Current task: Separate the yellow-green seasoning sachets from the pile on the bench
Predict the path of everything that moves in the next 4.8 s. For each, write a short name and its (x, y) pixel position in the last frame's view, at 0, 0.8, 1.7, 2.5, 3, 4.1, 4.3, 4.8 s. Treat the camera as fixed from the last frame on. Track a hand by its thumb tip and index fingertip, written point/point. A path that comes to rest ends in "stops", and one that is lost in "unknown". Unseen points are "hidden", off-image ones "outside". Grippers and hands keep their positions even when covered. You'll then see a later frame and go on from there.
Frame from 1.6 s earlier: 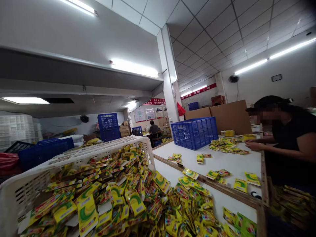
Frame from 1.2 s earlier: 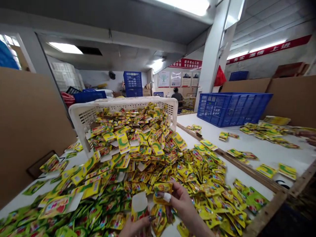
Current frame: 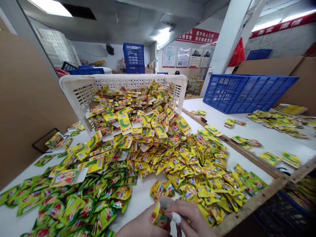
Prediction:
bunch of yellow-green sachets: hidden hidden hidden (175, 193) (194, 200) (181, 222) hidden hidden
small yellow carton: hidden hidden hidden hidden hidden hidden (177, 233) (215, 164)
right hand: (170, 218)/(163, 223) (207, 177)/(204, 163) (195, 196)/(187, 192) (176, 197)/(171, 187) (191, 200)/(187, 195) (200, 227)/(185, 217) (194, 225)/(185, 233) (227, 175)/(220, 170)

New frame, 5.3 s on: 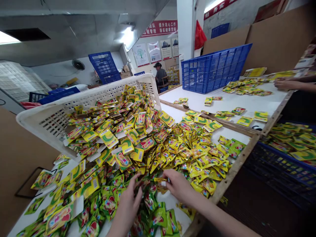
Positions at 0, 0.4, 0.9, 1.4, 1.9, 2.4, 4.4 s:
bunch of yellow-green sachets: (160, 182) (156, 188) (173, 181) (175, 176) (158, 190) hidden hidden
small yellow carton: hidden hidden hidden (125, 159) (154, 201) (168, 217) hidden
small yellow carton: hidden hidden hidden (139, 167) (155, 180) stops
left hand: (142, 187)/(142, 176) (151, 191)/(148, 177) (133, 148)/(128, 149) (134, 159)/(135, 156) (170, 209)/(167, 196) outside/(179, 201) (159, 213)/(163, 206)
right hand: (165, 184)/(163, 183) (163, 188)/(161, 186) (174, 186)/(170, 188) (173, 181)/(173, 176) (168, 190)/(155, 195) (178, 222)/(168, 232) (168, 215)/(162, 207)

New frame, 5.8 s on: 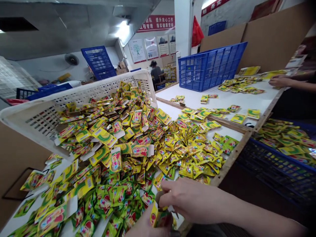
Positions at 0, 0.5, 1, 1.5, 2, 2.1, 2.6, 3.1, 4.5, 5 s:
small yellow carton: (161, 216) (165, 201) (169, 187) hidden hidden hidden hidden hidden hidden hidden
bunch of yellow-green sachets: (161, 199) (167, 190) hidden hidden hidden hidden hidden hidden hidden hidden
bunch of green sachets: hidden hidden hidden hidden (168, 170) (165, 168) (171, 171) hidden (154, 177) (152, 174)
right hand: (176, 204)/(167, 214) (174, 198)/(166, 190) (181, 179)/(178, 180) (174, 177)/(167, 169) (173, 170)/(171, 171) (172, 167)/(171, 173) (178, 173)/(176, 171) unknown

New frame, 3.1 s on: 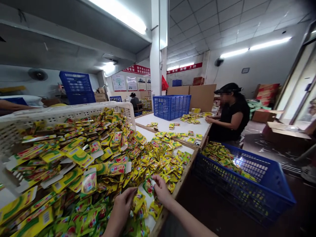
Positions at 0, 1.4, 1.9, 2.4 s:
bunch of green sachets: hidden (132, 189) (130, 186) (135, 178)
left hand: (136, 193)/(139, 191) (133, 188)/(133, 187) unknown

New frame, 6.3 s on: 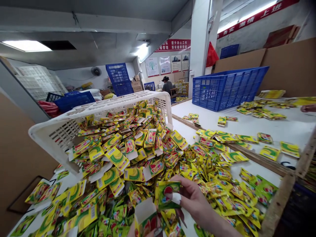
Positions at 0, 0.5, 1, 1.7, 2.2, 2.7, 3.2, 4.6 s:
bunch of green sachets: (168, 195) (161, 236) hidden hidden hidden hidden hidden hidden
bunch of yellow-green sachets: hidden hidden hidden hidden (156, 218) (171, 218) (185, 200) hidden
small yellow carton: (135, 174) (135, 174) (135, 174) (135, 174) (135, 174) (135, 174) (135, 190) outside
right hand: (169, 198)/(168, 193) outside unknown

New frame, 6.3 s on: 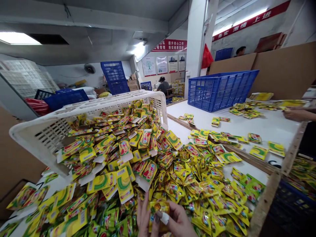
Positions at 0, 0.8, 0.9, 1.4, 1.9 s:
bunch of yellow-green sachets: (159, 212) (173, 200) (165, 197) (161, 231) hidden
small yellow carton: (124, 184) (133, 218) (146, 225) outside outside
left hand: (150, 213)/(151, 198) (140, 213)/(140, 203) (155, 227)/(153, 219) outside/(171, 230) outside/(175, 225)
right hand: (158, 213)/(158, 205) (171, 201)/(172, 198) (165, 200)/(165, 195) outside unknown

